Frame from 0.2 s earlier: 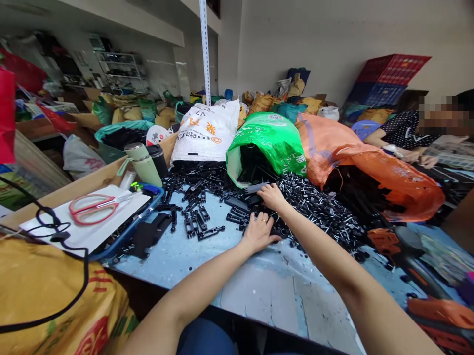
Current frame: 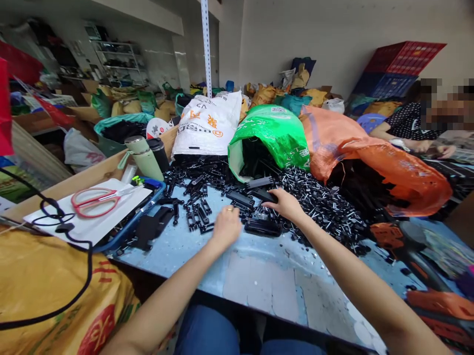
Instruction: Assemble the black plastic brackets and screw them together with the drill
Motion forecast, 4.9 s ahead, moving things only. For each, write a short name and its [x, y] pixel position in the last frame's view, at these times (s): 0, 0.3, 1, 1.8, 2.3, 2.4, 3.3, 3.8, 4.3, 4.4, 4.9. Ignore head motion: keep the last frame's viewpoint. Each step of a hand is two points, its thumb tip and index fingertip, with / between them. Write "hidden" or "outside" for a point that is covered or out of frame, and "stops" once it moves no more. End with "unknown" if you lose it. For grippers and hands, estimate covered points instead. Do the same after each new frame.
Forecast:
long black plastic channel bracket: [264, 195] [274, 259] [289, 279] [285, 286] [278, 283] [274, 275] [258, 275] [256, 274] [252, 276] [254, 274] [267, 271]
short black plastic link arm: [208, 229] [218, 228] [261, 261] [270, 262] hidden hidden hidden hidden hidden hidden [252, 288]
black plastic arm with wide end: hidden hidden hidden hidden hidden hidden [296, 268] [290, 296] [289, 293] [290, 290] [304, 291]
left hand: [240, 222]/[240, 215] [216, 232]/[215, 227] [263, 266]/[267, 252] [265, 266]/[273, 252] [264, 274]/[280, 270] [264, 271]/[277, 267] [277, 284]/[281, 272] [282, 291]/[282, 272] [289, 308]/[279, 279] [292, 307]/[283, 277] [278, 210]/[274, 207]
right hand: [264, 204]/[266, 196] [277, 264]/[271, 254] [284, 257]/[275, 245] [277, 275]/[273, 249] [343, 199]/[343, 194] [353, 196]/[353, 194] [307, 282]/[307, 270] [294, 305]/[299, 300] [295, 300]/[299, 295] [296, 299]/[300, 293] [303, 251]/[300, 246]

